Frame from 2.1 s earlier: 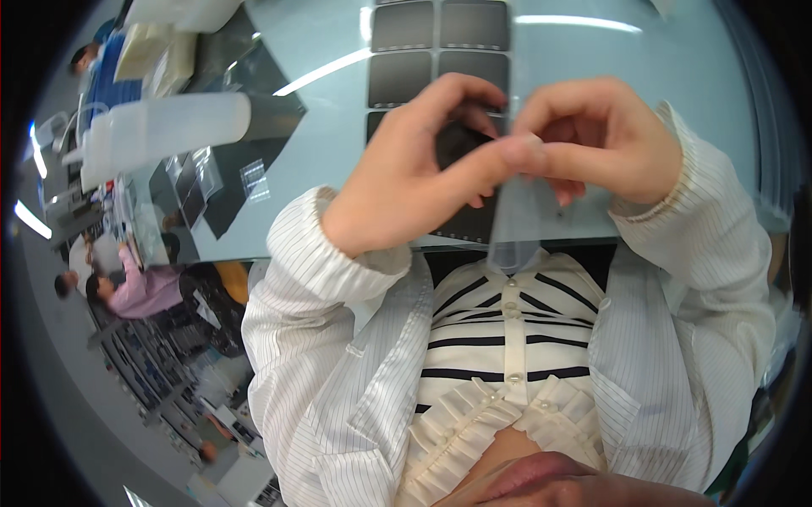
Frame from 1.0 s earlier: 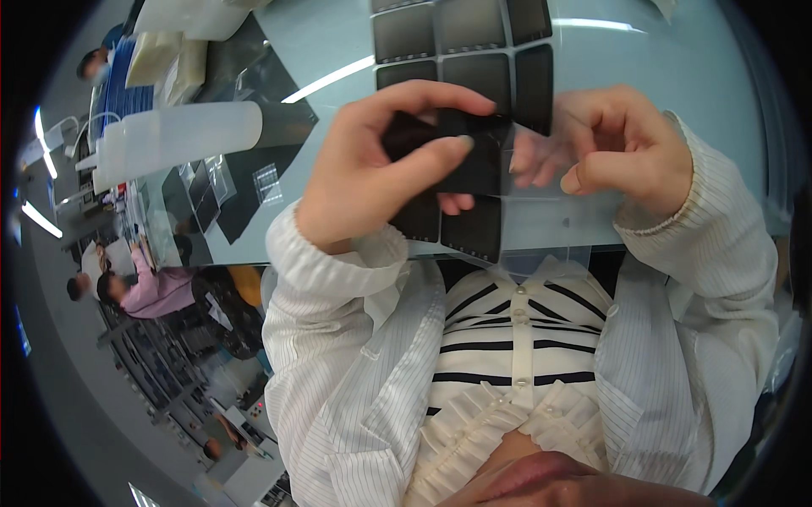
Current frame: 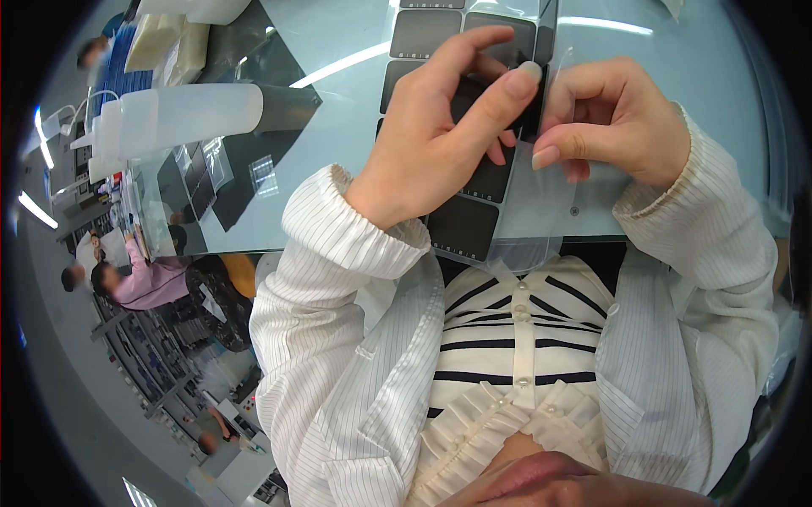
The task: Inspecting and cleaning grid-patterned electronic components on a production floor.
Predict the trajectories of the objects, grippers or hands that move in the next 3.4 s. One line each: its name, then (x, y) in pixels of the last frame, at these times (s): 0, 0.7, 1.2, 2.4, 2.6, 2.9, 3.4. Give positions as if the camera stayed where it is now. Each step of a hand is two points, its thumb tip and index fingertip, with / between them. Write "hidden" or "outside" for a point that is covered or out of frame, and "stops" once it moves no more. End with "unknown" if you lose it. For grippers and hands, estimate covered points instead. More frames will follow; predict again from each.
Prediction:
clear film sheet with two columns of dark panels: (472, 120) (478, 150) (492, 153) (479, 173) (470, 192) stops
bunch of black rectangular pieces: (476, 101) (466, 97) (458, 98) (461, 92) (476, 109) (482, 101) (453, 101)
left hand: (518, 80)/(521, 50) (484, 96)/(493, 65) (452, 108)/(448, 105) (463, 80)/(474, 65) (515, 96)/(515, 93) (527, 135)/(512, 124) (457, 105)/(467, 92)
right hand: (540, 156)/(558, 156) (557, 140)/(588, 142) (606, 134)/(579, 147) (536, 88)/(551, 134) (515, 121)/(520, 157) (521, 117)/(535, 151) (572, 128)/(577, 141)

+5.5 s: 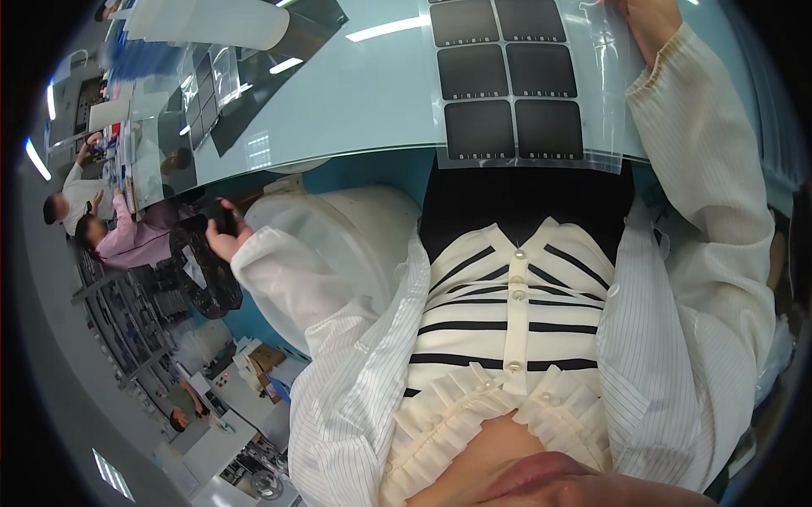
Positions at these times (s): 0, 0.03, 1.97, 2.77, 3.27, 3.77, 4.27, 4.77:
clear film sheet with two columns of dark panels: (520, 63) (521, 63) (509, 49) (479, 39) (497, 42) (497, 42) (490, 38) (489, 34)
crumpled white wiping cloth: hidden hidden outside (441, 102) (457, 43) (452, 42) (428, 57) (444, 79)
left hand: (209, 211)/(217, 196) (222, 207)/(228, 194) (476, 135)/(497, 156) (471, 127)/(483, 140) (472, 124)/(481, 129) (469, 123)/(479, 131) (469, 124)/(478, 137) (472, 123)/(476, 129)

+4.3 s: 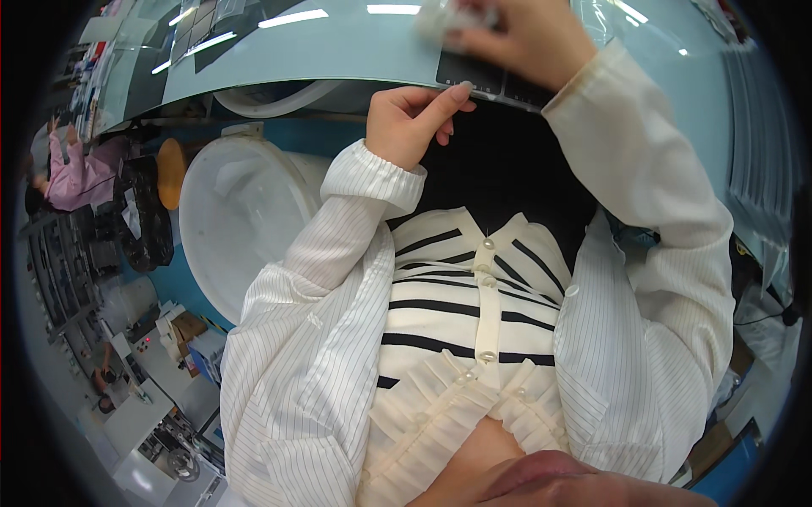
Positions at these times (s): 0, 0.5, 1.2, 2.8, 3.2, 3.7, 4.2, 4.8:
clear film sheet with two columns of dark panels: (510, 23) (508, 21) (513, 35) (516, 26) (501, 37) (509, 45) (519, 52) (523, 52)
crumpled white wiping cloth: (450, 18) (463, 38) (516, 72) (529, 30) (641, 13) (460, 48) outside outside
left hand: (465, 92)/(467, 110) (465, 94)/(465, 103) (465, 89)/(470, 108) (462, 108)/(470, 132) (441, 120)/(451, 143) (445, 134)/(457, 147) (449, 142)/(454, 158) (448, 148)/(458, 155)
right hand: (463, 21)/(471, 3) (483, 52)/(481, 27) (549, 92)/(544, 56) (548, 62)/(544, 33) (663, 50)/(665, 18) (504, 47)/(486, 15) (493, 12)/outside outside

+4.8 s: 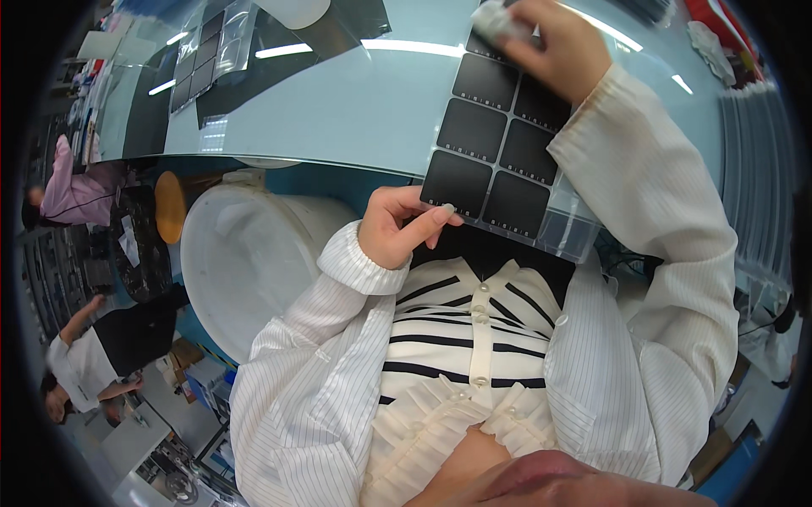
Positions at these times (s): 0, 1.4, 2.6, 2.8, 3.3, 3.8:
crumpled white wiping cloth: (497, 23) (486, 67) (501, 4) (474, 50) (507, 79) (607, 29)
left hand: (443, 214)/(452, 218) (444, 229)/(450, 238) (465, 214)/(468, 226) (464, 209)/(467, 220) (461, 202)/(463, 216) (445, 199)/(453, 208)
right hand: (504, 54)/(508, 31) (510, 90)/(503, 62) (518, 10)/outside (492, 60)/(484, 40) (544, 88)/(534, 70) (611, 42)/(616, 33)

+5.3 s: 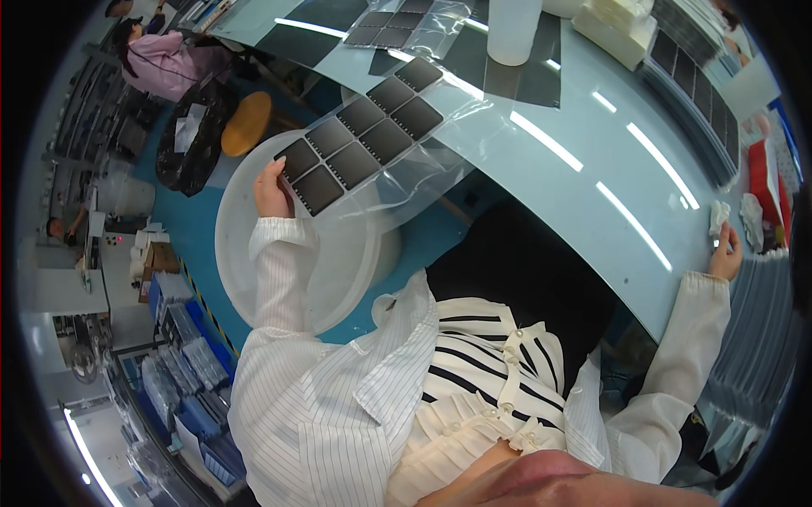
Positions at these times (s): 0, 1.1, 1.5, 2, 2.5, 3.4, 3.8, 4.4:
clear film sheet with two columns of dark panels: (370, 139) (368, 127) (370, 126) (385, 90) (401, 63) (395, 41) stops
crumpled white wiping cloth: (719, 218) hidden hidden hidden hidden (730, 240) stops
small clear film sheet with four dark panels: (386, 28) (386, 28) (379, 2) outside outside (358, 29) stops
left hand: (277, 155)/(287, 159) (292, 152)/(301, 143) (294, 144)/(304, 135) (307, 100)/(317, 95) (325, 81)/(333, 73) (354, 82)/(333, 81) (442, 94)/(445, 96) (613, 217)/(614, 218)
right hand: (724, 222)/(727, 227) (443, 41)/(433, 24) (446, 2)/(448, 1) outside outside (381, 79)/(377, 53) (527, 139)/(512, 112) (718, 166)/(736, 151)

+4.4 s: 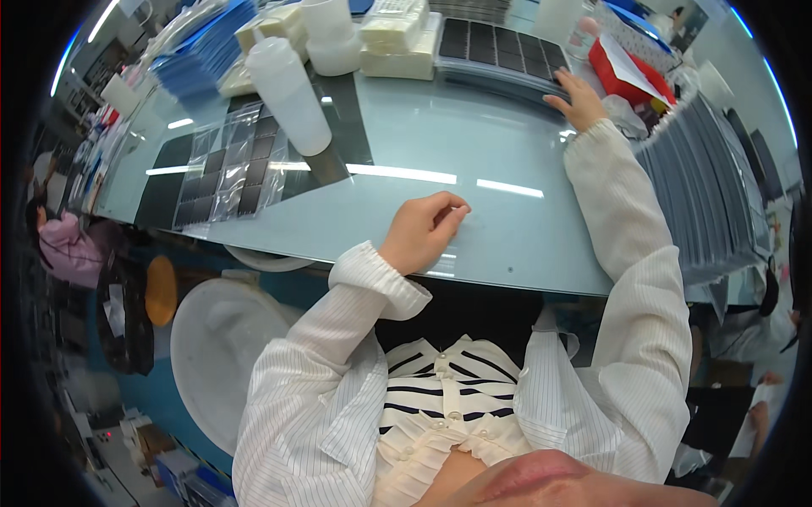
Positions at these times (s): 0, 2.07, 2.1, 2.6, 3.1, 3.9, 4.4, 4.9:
clear film sheet with three columns of dark panels: (502, 49) (492, 223) (492, 225) (504, 224) (503, 223) stops
left hand: (459, 213)/(463, 213) (446, 223)/(442, 166) (446, 225)/(443, 169) (451, 246)/(451, 232) (451, 245)/(449, 231) (443, 240)/(442, 225) (440, 238)/(437, 222) (436, 235)/(432, 224)
right hand: (548, 96)/(558, 70) (558, 223)/(551, 214) (557, 225)/(549, 220) (572, 229)/(567, 232) (575, 224)/(569, 230) (567, 226)/(566, 234) (564, 224)/(559, 229) (561, 227)/(558, 231)

